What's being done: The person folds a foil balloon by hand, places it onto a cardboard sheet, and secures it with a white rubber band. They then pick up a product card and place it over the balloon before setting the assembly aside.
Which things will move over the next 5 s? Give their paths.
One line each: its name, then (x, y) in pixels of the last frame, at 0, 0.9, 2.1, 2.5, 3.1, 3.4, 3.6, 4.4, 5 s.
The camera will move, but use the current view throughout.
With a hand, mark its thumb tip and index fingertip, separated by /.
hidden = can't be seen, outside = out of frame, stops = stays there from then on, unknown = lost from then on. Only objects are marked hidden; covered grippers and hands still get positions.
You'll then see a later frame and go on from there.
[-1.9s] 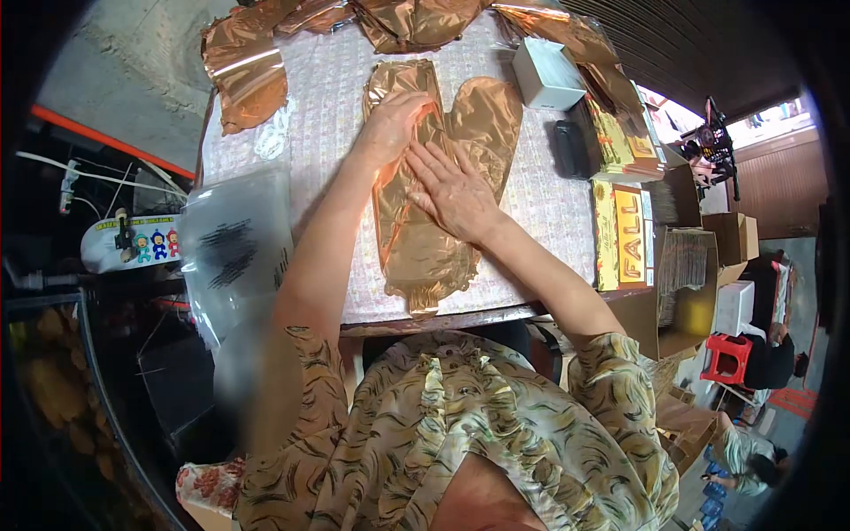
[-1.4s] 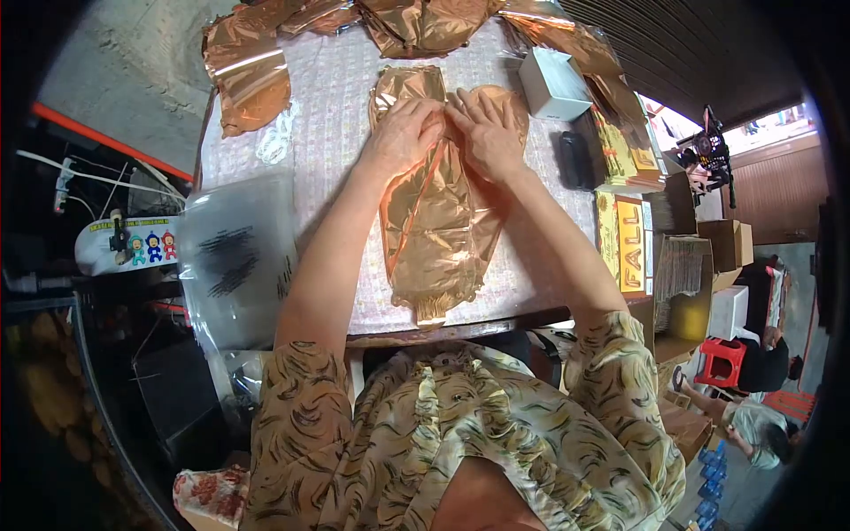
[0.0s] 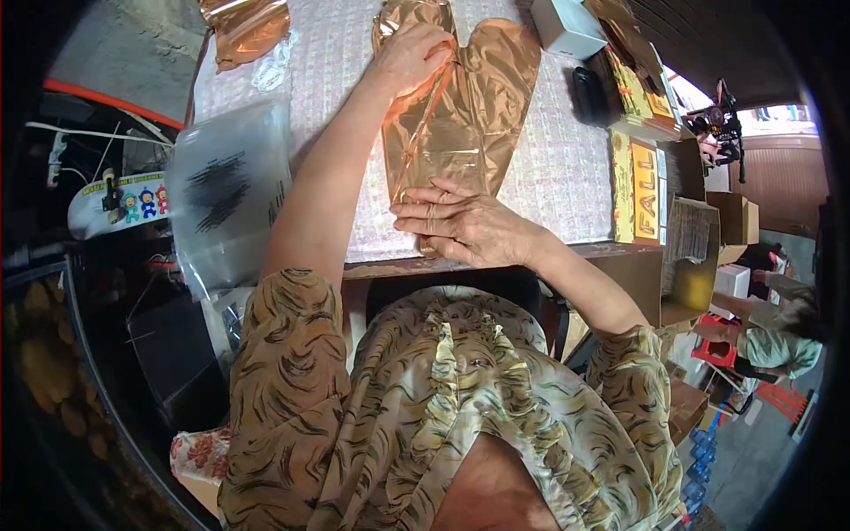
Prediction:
copper foil balloon: (445, 126) (446, 127) (428, 124) stops
left hand: (447, 52)/(450, 36) (447, 51)/(451, 36) (435, 58)/(437, 37) (439, 41)/(439, 20) outside (464, 43)/(453, 26) (463, 47)/(454, 27) (455, 39)/(447, 8) (466, 41)/(456, 16)
right hand: (435, 250)/(402, 224) (512, 64)/(527, 62) (444, 89)/(458, 59) (429, 91)/(448, 61) stops

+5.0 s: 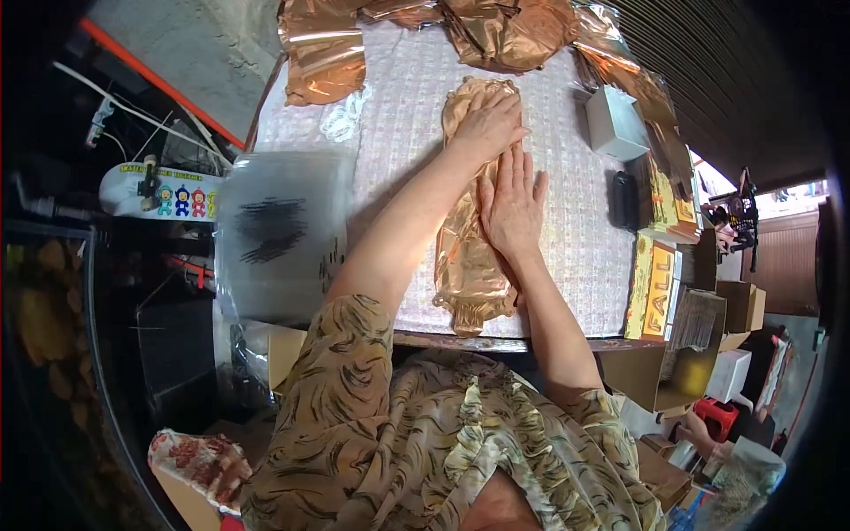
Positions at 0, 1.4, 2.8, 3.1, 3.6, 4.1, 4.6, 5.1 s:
right hand: (484, 182)/(511, 148) (461, 333)/(434, 295) (458, 295)/(457, 242) (554, 200)/(541, 181) (536, 190)/(541, 187) (539, 189)/(539, 185) (588, 313)/(576, 307) (480, 225)/(495, 175)

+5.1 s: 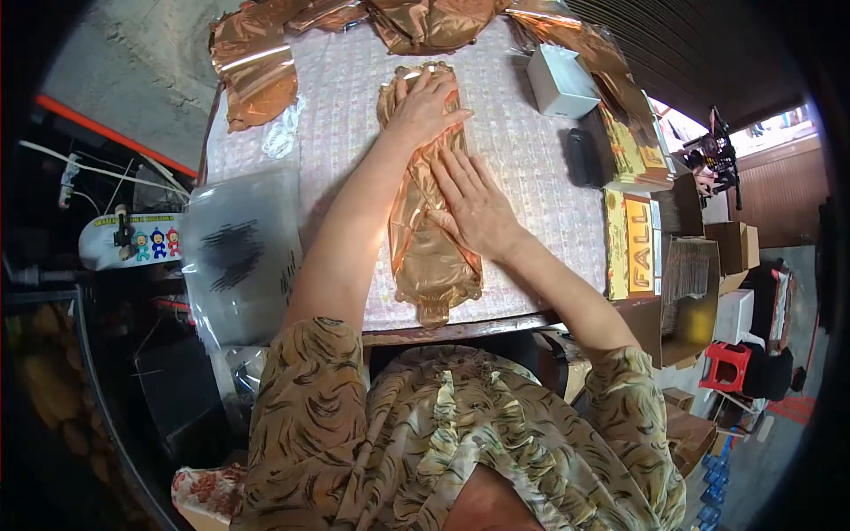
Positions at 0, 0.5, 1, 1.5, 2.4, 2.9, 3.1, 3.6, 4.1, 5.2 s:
copper foil balloon: (429, 192) (429, 187) (428, 189) (428, 193) (428, 196) (428, 192) (428, 194) (430, 193) (431, 193) (417, 107)
left hand: (468, 115)/(453, 84) (451, 86)/(444, 65) (365, 137)/(374, 124) (451, 122)/(458, 99) (453, 120)/(463, 103) (455, 119)/(463, 101) (454, 120)/(462, 101) (453, 121)/(462, 102) (374, 194)/(404, 168) (409, 135)/(408, 129)

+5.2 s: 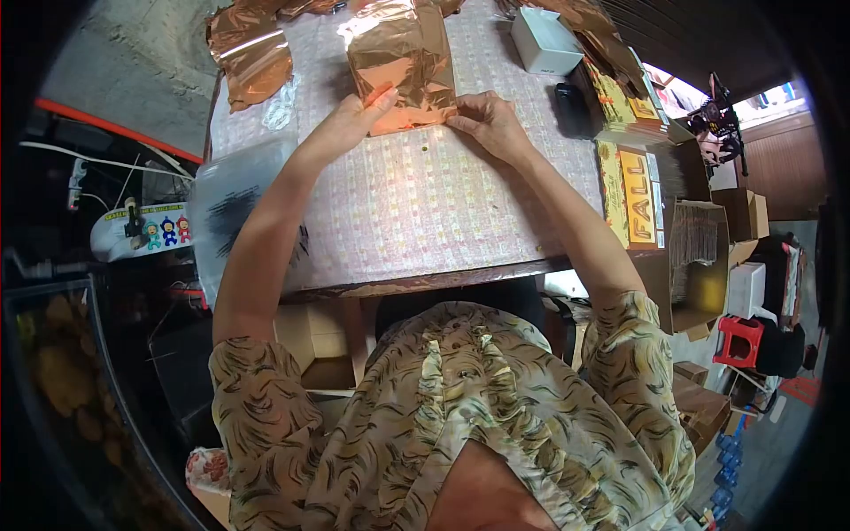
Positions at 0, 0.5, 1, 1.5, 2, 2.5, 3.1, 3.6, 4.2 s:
copper foil balloon: (401, 69) (407, 72) (402, 86) (400, 92) (394, 90) (396, 89) (393, 88) (396, 84) (403, 91)
left hand: (394, 93)/(395, 91) (384, 111)/(383, 116) (379, 133)/(369, 142) (380, 140)/(367, 145) (379, 140)/(366, 147) (378, 141)/(366, 149) (376, 117)/(369, 88) (403, 136)/(389, 93) (404, 136)/(390, 91)
right hand: (450, 119)/(447, 110) (447, 125)/(455, 123) (445, 120)/(456, 106) (444, 115)/(453, 112) (400, 107)/(411, 72) (396, 113)/(415, 78) (397, 112)/(419, 76) (396, 95)/(411, 64) (413, 56)/(431, 35)

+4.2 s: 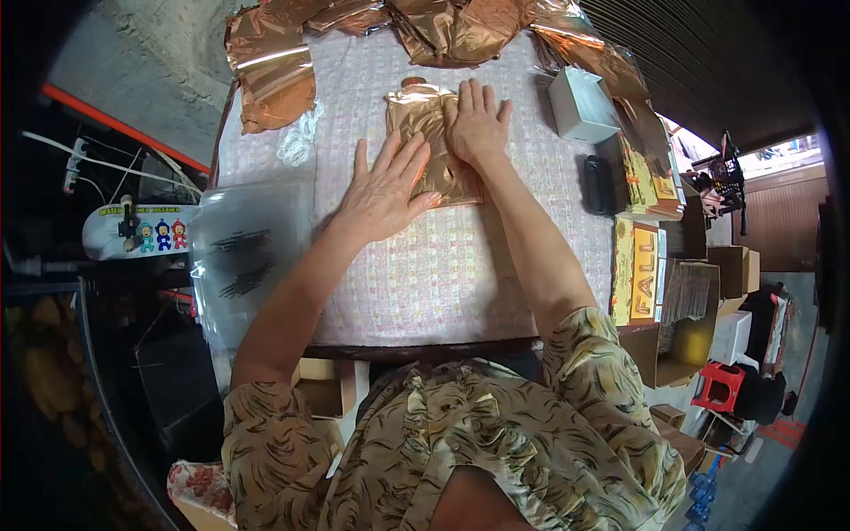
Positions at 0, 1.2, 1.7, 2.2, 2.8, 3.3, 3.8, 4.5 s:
left hand: (430, 197)/(422, 144) (424, 174)/(389, 112) (428, 200)/(409, 139) (416, 171)/(396, 128) (416, 153)/(415, 118) (414, 211)/(402, 147) (412, 209)/(400, 145) (644, 208)/(639, 201)
right hand: (448, 103)/(468, 81) (468, 127)/(481, 133) (468, 145)/(479, 143) (470, 141)/(481, 144) (427, 147)/(454, 114) (431, 145)/(458, 115) (462, 177)/(465, 159) (688, 251)/(698, 227)

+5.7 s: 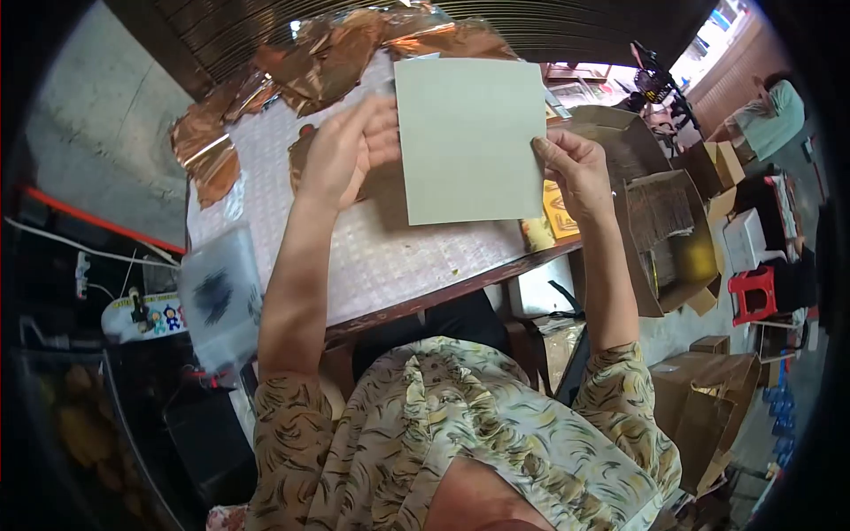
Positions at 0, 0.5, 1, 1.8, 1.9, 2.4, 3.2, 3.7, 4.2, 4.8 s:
plain grey cardboard sheet: (471, 141) (429, 236) (433, 231) (441, 240) stops
bunch of yellow FALL product cards: (518, 111) (518, 111) (518, 111) (517, 111) (516, 110) (517, 109) (543, 119) (567, 173) (557, 181) (575, 268)
left hand: (373, 95)/(402, 93) (382, 247)/(387, 225) (379, 351)/(385, 338) (506, 137)/(500, 111) (504, 135)/(498, 112) (501, 128)/(495, 119) (516, 148)/(516, 147) (523, 188)/(491, 115) (516, 192)/(508, 166) (532, 262)/(541, 252)
right hand: (537, 143)/(529, 142) (486, 237)/(483, 237) (473, 220)/(476, 231) (560, 104)/(561, 101) (560, 101)/(561, 99) (560, 95)/(565, 99) (579, 91)/(575, 109) (613, 185)/(609, 171) (579, 204)/(576, 196) (610, 276)/(602, 267)

